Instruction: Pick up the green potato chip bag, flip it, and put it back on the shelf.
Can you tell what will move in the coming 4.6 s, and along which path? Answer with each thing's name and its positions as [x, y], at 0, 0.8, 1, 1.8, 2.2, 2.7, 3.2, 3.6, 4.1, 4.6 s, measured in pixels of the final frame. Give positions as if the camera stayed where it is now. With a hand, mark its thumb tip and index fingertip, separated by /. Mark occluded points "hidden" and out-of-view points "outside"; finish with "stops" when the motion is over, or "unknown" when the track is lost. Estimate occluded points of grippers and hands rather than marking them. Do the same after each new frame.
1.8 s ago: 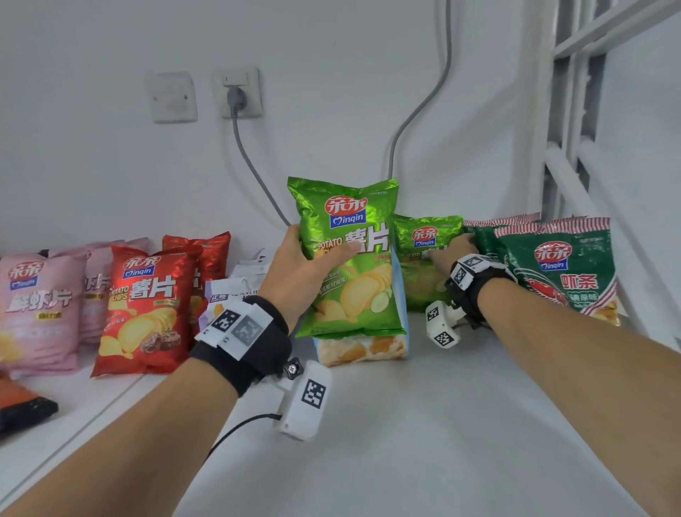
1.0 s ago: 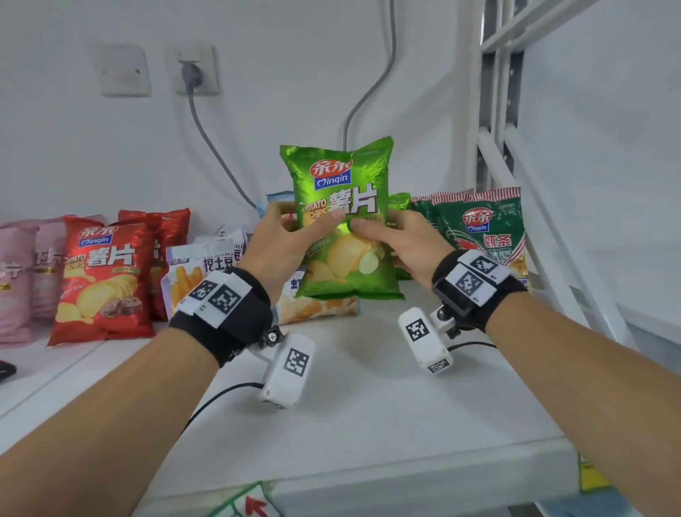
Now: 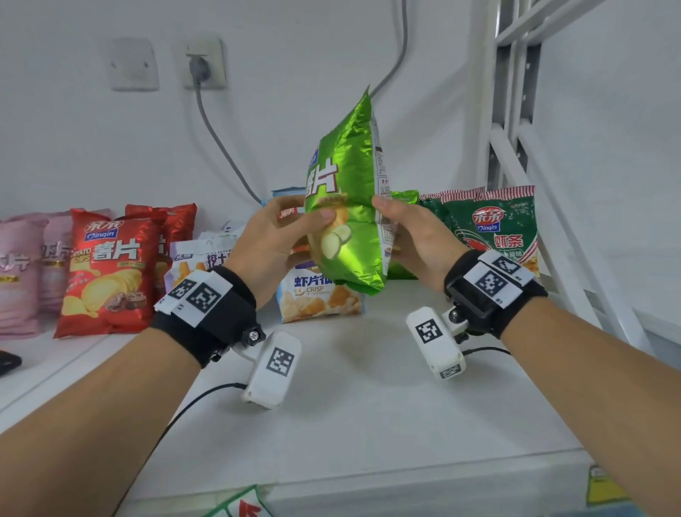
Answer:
green potato chip bag: [348, 197] [345, 207] [343, 217] [343, 214] [351, 210] [351, 203] [341, 194] [342, 212] [347, 209] [339, 228]
left hand: [335, 217]/[316, 204] [333, 217]/[321, 210] [352, 231]/[329, 211] [334, 214]/[319, 206] [336, 218]/[320, 201] [325, 216]/[312, 203] [326, 210]/[315, 200] [341, 216]/[325, 203] [324, 209]/[326, 210] [326, 200]/[331, 223]
right hand: [367, 203]/[353, 210] [356, 210]/[350, 212] [351, 213]/[359, 204] [357, 209]/[354, 209] [351, 216]/[352, 208] [356, 208]/[347, 208] [368, 193]/[356, 201] [355, 208]/[360, 202] [364, 204]/[354, 200] [354, 207]/[341, 221]

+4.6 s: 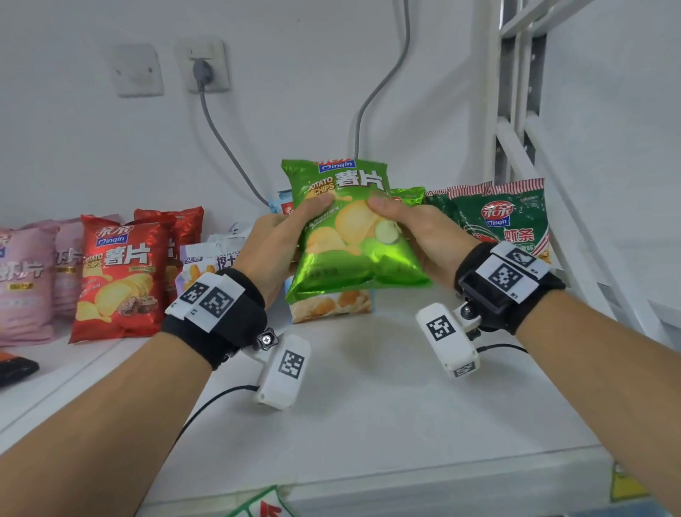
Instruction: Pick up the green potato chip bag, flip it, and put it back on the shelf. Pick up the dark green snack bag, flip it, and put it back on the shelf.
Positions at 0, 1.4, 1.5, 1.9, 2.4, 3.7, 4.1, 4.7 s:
green potato chip bag: [349, 227] [373, 205] [371, 208] [368, 182] [411, 185] [409, 229] [404, 222] [404, 222]
torn dark green snack bag: [503, 220] [503, 220] [503, 220] [503, 220] [507, 246] [510, 223] [476, 206] [377, 232]
left hand: [336, 199]/[340, 222] [342, 245]/[332, 181] [344, 248]/[332, 181] [360, 229]/[347, 179] [416, 186]/[390, 176] [410, 230]/[386, 227] [419, 150]/[430, 171] [353, 231]/[355, 207]
right hand: [365, 205]/[350, 220] [371, 242]/[382, 187] [370, 242]/[383, 188] [384, 231]/[393, 180] [498, 236]/[538, 223] [531, 212]/[522, 217] [494, 197]/[488, 197] [378, 235]/[373, 223]

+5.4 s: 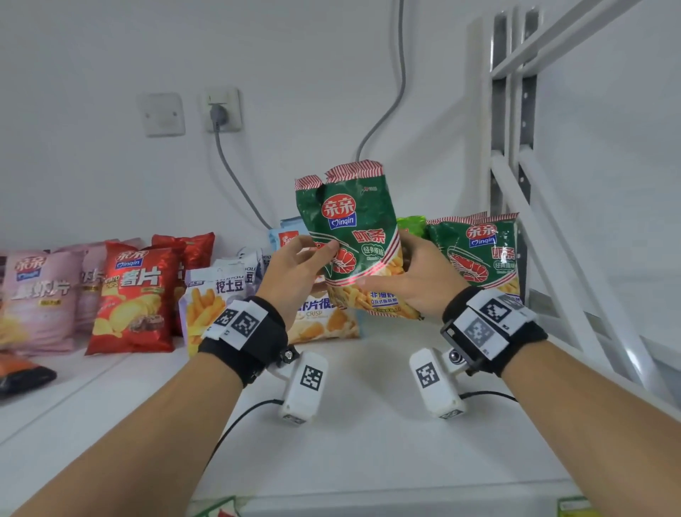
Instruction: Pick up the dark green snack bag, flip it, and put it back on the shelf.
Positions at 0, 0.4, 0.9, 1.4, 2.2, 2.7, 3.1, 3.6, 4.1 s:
torn dark green snack bag: [356, 240] [333, 224] [96, 247] [4, 262] outside outside outside outside outside
orange and black snack bag: [21, 375] [21, 375] [21, 375] outside outside hidden hidden hidden hidden
left hand: [333, 243]/[328, 246] [287, 251]/[278, 240] outside outside outside unknown
right hand: [357, 282]/[363, 243] [325, 269]/[334, 244] [106, 291]/[118, 272] [18, 299]/[42, 282] outside outside unknown

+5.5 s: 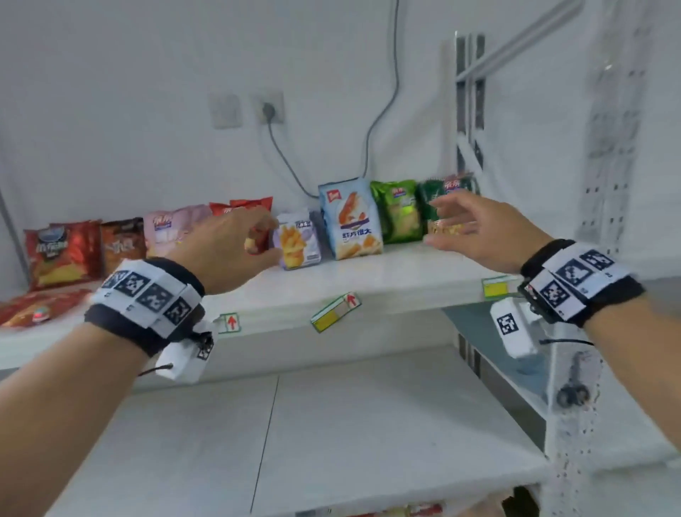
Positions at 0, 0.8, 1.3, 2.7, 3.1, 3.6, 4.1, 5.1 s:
dark green shrimp snack bag: [449, 203] [451, 209] [419, 185] [398, 189] [395, 187] [394, 193] stops
left hand: [285, 248]/[279, 229] [351, 226]/[319, 210] [361, 191]/[344, 186] [387, 197]/[378, 191] [385, 192]/[375, 191] [384, 184]/[380, 195] [385, 191]/[379, 191] [390, 201]/[381, 197]
right hand: [425, 237]/[431, 208] [442, 223]/[458, 220] [419, 192]/[427, 187] [407, 195]/[400, 195] [410, 189]/[402, 192] [406, 193]/[398, 198] [403, 199]/[397, 198] [405, 197]/[402, 194]

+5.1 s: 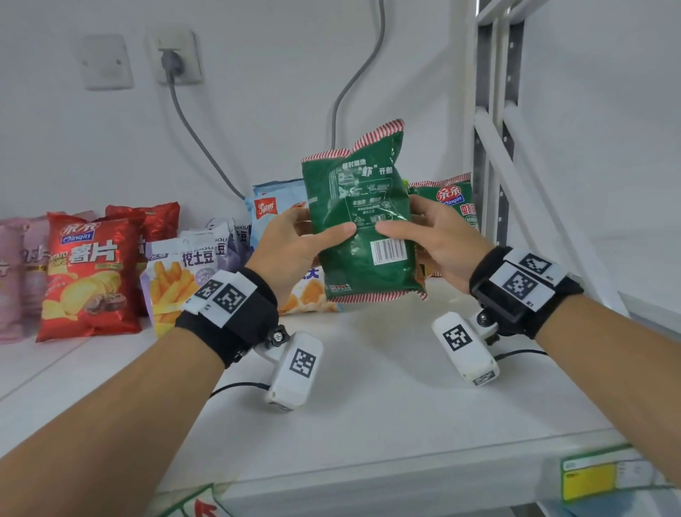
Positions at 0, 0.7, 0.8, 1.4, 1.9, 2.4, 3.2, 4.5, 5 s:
dark green shrimp snack bag: [362, 215] [360, 218] [350, 212] [361, 219] [372, 237] [367, 240] [378, 199] [512, 110] [493, 144]
dark green shrimp snack bag: [445, 205] [445, 205] [445, 205] [445, 205] [445, 205] [445, 205] [445, 205] [457, 228] [363, 164]
left hand: [349, 225]/[336, 215] [356, 219]/[333, 211] [340, 214]/[327, 206] [359, 222]/[347, 216] [346, 207]/[350, 228] [345, 215]/[345, 230] [352, 230]/[345, 199] [447, 219]/[424, 217] [371, 177]/[340, 169]
right hand: [377, 221]/[376, 211] [382, 211]/[378, 211] [388, 205]/[378, 207] [371, 230]/[374, 215] [385, 208]/[366, 239] [378, 220]/[379, 240] [386, 243]/[389, 194] [506, 123]/[512, 119] [485, 153]/[498, 145]

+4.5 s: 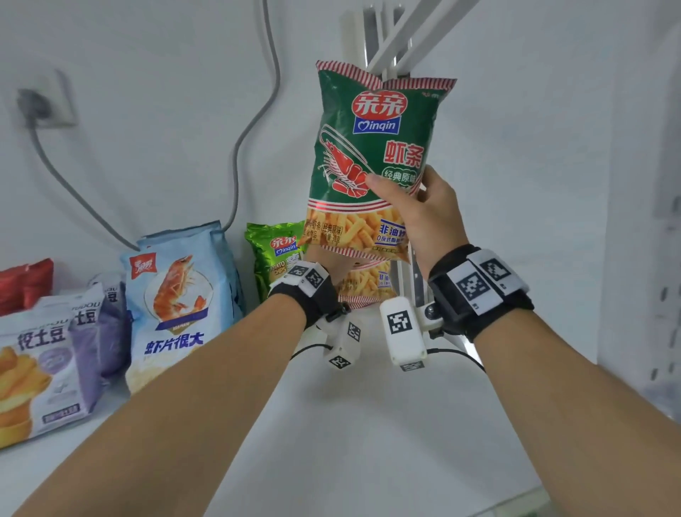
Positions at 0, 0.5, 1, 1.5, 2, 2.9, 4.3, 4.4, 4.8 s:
dark green shrimp snack bag: [370, 165] [371, 194] [357, 262] [356, 267] [334, 256] stops
dark green shrimp snack bag: [360, 272] [224, 224] [201, 258] [206, 258] [214, 270] [235, 261] [201, 269] [212, 260] [222, 276]
left hand: [351, 262]/[333, 260] [245, 233]/[219, 223] [218, 270]/[200, 249] [223, 268]/[200, 250] [231, 282]/[211, 257] [220, 269]/[210, 265] [207, 269]/[207, 257] [208, 263]/[203, 254] [218, 278]/[222, 262]
right hand: [369, 177]/[382, 171] [367, 202]/[382, 192] [364, 256]/[373, 262] [356, 255]/[375, 247] [243, 259]/[240, 253] [247, 269]/[253, 254] [241, 263]/[253, 258] [250, 265]/[247, 260] [238, 281]/[247, 260]

